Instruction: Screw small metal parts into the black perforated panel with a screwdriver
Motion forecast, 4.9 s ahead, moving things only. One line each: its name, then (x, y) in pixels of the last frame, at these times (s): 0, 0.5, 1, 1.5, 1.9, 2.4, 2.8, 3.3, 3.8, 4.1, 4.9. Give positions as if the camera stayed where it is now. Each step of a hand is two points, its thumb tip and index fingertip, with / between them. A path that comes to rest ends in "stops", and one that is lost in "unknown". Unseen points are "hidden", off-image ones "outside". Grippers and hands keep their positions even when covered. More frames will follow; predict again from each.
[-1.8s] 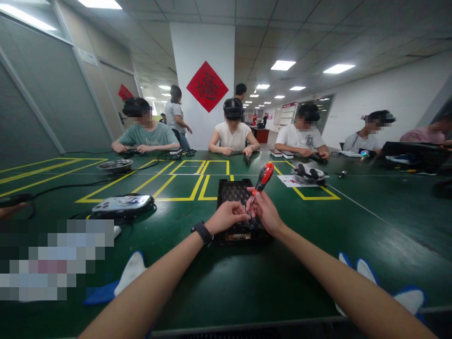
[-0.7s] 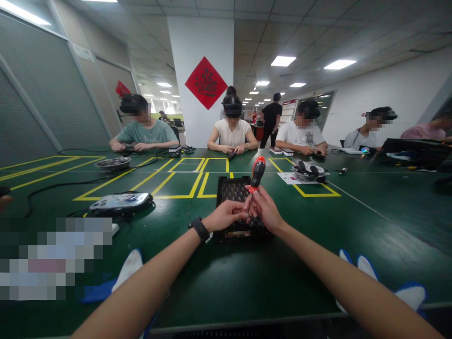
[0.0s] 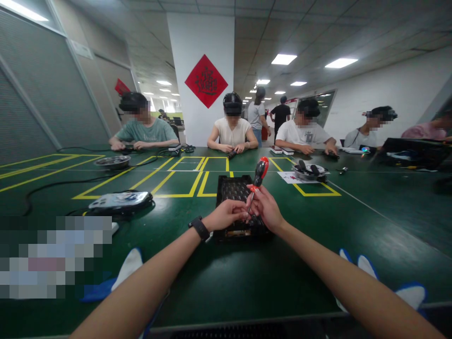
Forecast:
red and black screwdriver: (258, 180) (260, 189) (252, 202) (249, 207) (260, 196) (261, 196) (262, 197) (263, 194) (267, 186) stops
left hand: (251, 215)/(254, 216) (229, 195)/(233, 200) (220, 202)/(223, 195) (218, 202)/(224, 196) (217, 204)/(222, 197) (228, 205)/(232, 196) (231, 206)/(233, 206) (231, 202)/(230, 190) (234, 204)/(234, 193) (234, 205)/(235, 194) (234, 206)/(238, 197)
right hand: (258, 191)/(250, 188) (251, 196)/(250, 189) (243, 207)/(243, 200) (240, 213)/(238, 205) (251, 196)/(252, 194) (255, 195)/(254, 193) (257, 195)/(256, 192) (255, 198)/(256, 188) (264, 188)/(263, 187) stops

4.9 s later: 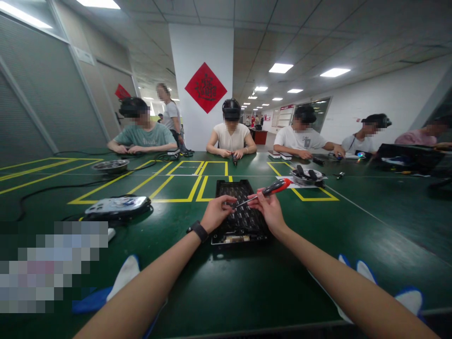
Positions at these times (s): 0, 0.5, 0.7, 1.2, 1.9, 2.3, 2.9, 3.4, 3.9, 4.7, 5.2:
left hand: (233, 211)/(237, 201) (233, 215)/(240, 209) (230, 215)/(240, 207) (244, 205)/(247, 223) (249, 212)/(248, 231) (249, 212)/(248, 232) (250, 214)/(248, 234) (249, 214)/(248, 233) (247, 206)/(249, 227) (247, 208)/(250, 229) (241, 204)/(242, 218)
right hand: (261, 194)/(260, 191) (259, 195)/(257, 192) (261, 194)/(259, 191) (267, 192)/(263, 196) (264, 193)/(260, 196) (264, 193)/(260, 196) (264, 194)/(260, 197) (267, 192)/(261, 195) (269, 190)/(264, 194) (270, 191)/(265, 195) (264, 192)/(259, 194)

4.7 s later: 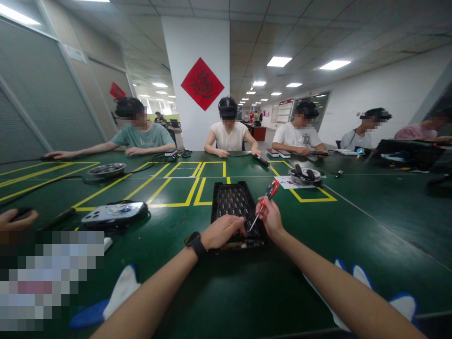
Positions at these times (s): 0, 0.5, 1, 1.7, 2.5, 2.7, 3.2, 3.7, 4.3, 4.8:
red and black screwdriver: (266, 200) (260, 198) (256, 195) (252, 194) (251, 193) (251, 193) (249, 194) (251, 193) (250, 192) (253, 194)
left hand: (242, 217)/(247, 237) (237, 212)/(239, 225) (247, 230)/(243, 230) (241, 230)/(241, 230) (244, 229)/(244, 231) (245, 227)/(244, 229) (245, 230)/(244, 231) (245, 229)/(242, 228) (245, 229)/(245, 230) (246, 231)/(242, 228)
right hand: (266, 197)/(261, 200) (260, 198)/(255, 200) (254, 202)/(248, 197) (254, 204)/(243, 199) stops

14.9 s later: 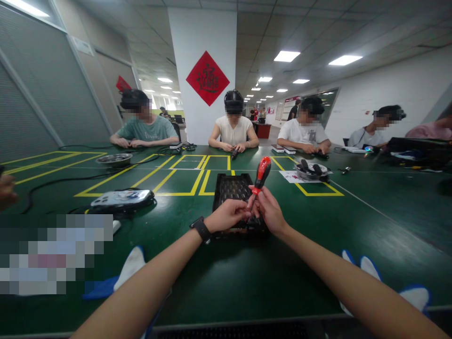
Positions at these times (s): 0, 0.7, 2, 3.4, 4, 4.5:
red and black screwdriver: (260, 180) (260, 180) (262, 181) (232, 155) (190, 176) (201, 189)
left hand: (252, 214)/(251, 218) (253, 217)/(253, 218) (253, 218)/(252, 217) (238, 189)/(241, 188) (206, 183)/(208, 190) (207, 198)/(205, 202)
right hand: (261, 193)/(251, 188) (262, 193)/(252, 188) (262, 192)/(252, 189) (276, 187)/(269, 182) (268, 175)/(264, 173) (256, 197)/(258, 200)

